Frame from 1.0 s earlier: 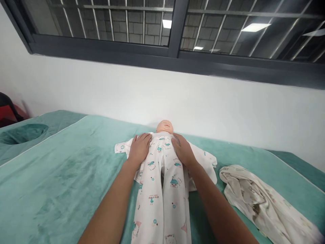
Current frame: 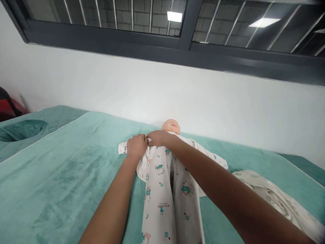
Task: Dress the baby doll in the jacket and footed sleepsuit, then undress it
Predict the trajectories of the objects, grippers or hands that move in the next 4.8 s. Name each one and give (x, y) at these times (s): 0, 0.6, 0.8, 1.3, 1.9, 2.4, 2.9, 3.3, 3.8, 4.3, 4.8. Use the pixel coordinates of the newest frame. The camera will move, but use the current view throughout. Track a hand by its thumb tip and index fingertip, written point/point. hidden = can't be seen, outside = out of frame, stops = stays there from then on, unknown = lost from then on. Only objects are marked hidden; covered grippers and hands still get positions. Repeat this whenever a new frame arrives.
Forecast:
baby doll: (169, 138) (177, 140) (178, 140) (169, 141) (174, 140) (167, 138) (159, 134) (155, 133) (161, 145) stops
white jacket with teal print: (143, 163) (149, 167) (150, 167) (143, 163) (204, 173) (205, 171) (199, 169) (197, 166) (210, 177) stops
white pants with teal print: (168, 186) (168, 186) (168, 186) (168, 186) (168, 186) (168, 186) (168, 186) (168, 186) (168, 186) (166, 213) (169, 234)
left hand: (145, 138)/(145, 142) (138, 145)/(141, 141) (139, 146)/(141, 138) (132, 145)/(133, 142) (145, 142)/(145, 134) (192, 154)/(192, 146) (183, 141)/(183, 136) (182, 141)/(183, 135) (174, 143)/(169, 137) (170, 156)/(161, 158) (153, 195)/(151, 186)
right hand: (149, 145)/(150, 145) (162, 136)/(159, 134) (162, 135)/(158, 132) (175, 137)/(169, 135) (205, 150)/(200, 147) (204, 148)/(199, 147) (208, 148)/(204, 146) (211, 150)/(208, 143) (201, 147)/(197, 141) (182, 158)/(188, 164) (182, 192)/(189, 189)

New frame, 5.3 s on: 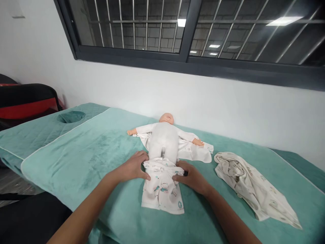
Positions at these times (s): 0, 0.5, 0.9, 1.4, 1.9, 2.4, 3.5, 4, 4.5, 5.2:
baby doll: (165, 136) (165, 136) (165, 136) (165, 136) (165, 136) (165, 136) (165, 136) (165, 142) (165, 140) (143, 121)
white pants with teal print: (162, 186) (164, 190) (167, 215) (189, 242) hidden hidden (161, 181) (138, 177) (144, 161) (144, 161)
left hand: (152, 177)/(148, 166) (155, 216)/(156, 170) (153, 214)/(162, 190) (149, 238)/(175, 203) (170, 130)/(157, 123) (159, 163)/(150, 150) (152, 155)/(150, 149) (141, 151)/(138, 142) (163, 137)/(159, 142) (138, 117)/(136, 121)
right hand: (174, 175)/(177, 175) (174, 218)/(174, 181) (184, 225)/(184, 213) (194, 210)/(204, 208) unknown

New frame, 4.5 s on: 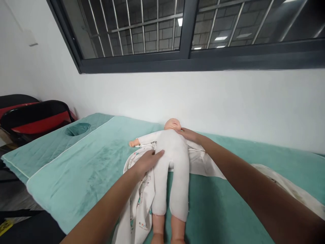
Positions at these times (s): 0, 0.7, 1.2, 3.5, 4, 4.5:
baby doll: (172, 149) (142, 128) (124, 131) (122, 133) stops
white pants with teal print: (138, 195) (138, 195) (138, 195) hidden outside outside
cream patterned jacket: (269, 176) (269, 176) (269, 176) (269, 176) (269, 176) (310, 226)
cream patterned pants: (305, 201) (305, 201) (305, 201) (305, 201) (305, 201) outside
left hand: (166, 151)/(162, 156) (134, 129)/(135, 132) unknown
right hand: (175, 130)/(176, 130) (147, 112)/(147, 114) (135, 118)/(137, 119) outside/(149, 242) outside/(266, 222) outside

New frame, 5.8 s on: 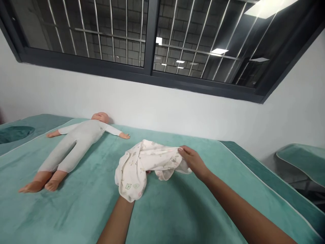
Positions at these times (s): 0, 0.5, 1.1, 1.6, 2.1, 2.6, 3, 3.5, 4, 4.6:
cream patterned jacket: (160, 159) (219, 156) (241, 161) (176, 158) (157, 169) (139, 179) (165, 172) (165, 194) (144, 169) (166, 195)
cream patterned pants: hidden (146, 167) (157, 165) (247, 214) (219, 179) (221, 184) stops
right hand: (179, 149)/(177, 154) (241, 129)/(246, 135) (259, 124)/(256, 129) (210, 139)/(195, 136) (191, 182)/(188, 172) (144, 180)/(145, 172) (170, 148)/(167, 141) (163, 156)/(158, 159) (175, 161)/(176, 171) unknown

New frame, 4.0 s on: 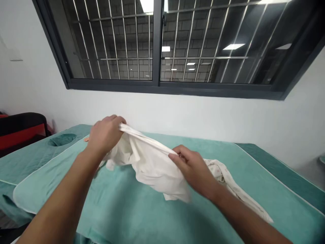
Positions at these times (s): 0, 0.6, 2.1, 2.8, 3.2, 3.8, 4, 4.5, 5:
cream patterned jacket: (152, 161) (174, 188) (164, 168) (155, 168) (155, 163) (154, 163) (154, 163) (155, 162) (158, 160)
left hand: (122, 125)/(127, 124) (168, 172)/(175, 168) (127, 142)/(127, 142) (146, 152)/(149, 149) (147, 149)/(148, 143) (149, 151)/(148, 146) (144, 147)/(145, 145) (141, 146)/(142, 149) (139, 150)/(139, 155)

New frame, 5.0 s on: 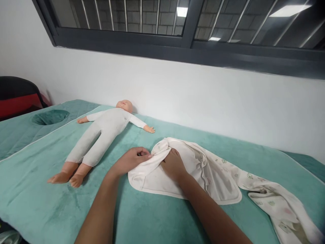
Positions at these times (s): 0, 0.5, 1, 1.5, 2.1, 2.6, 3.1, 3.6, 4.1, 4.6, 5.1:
left hand: (153, 154)/(151, 159) (155, 170)/(156, 160) (119, 136)/(117, 132) (136, 145)/(138, 146) (124, 145)/(117, 144) (118, 143)/(123, 134) (145, 150)/(145, 143) (147, 181)/(146, 167) (119, 178)/(114, 171) (151, 187)/(147, 194) (150, 186)/(146, 195)
right hand: (161, 159)/(159, 151) (161, 158)/(158, 150) (164, 160)/(159, 150) (164, 160)/(159, 150) (165, 161)/(159, 151) (164, 161)/(159, 150) (159, 150)/(153, 142) (155, 140)/(152, 140) (153, 142)/(152, 140) (148, 144)/(148, 139) (169, 146)/(165, 144)

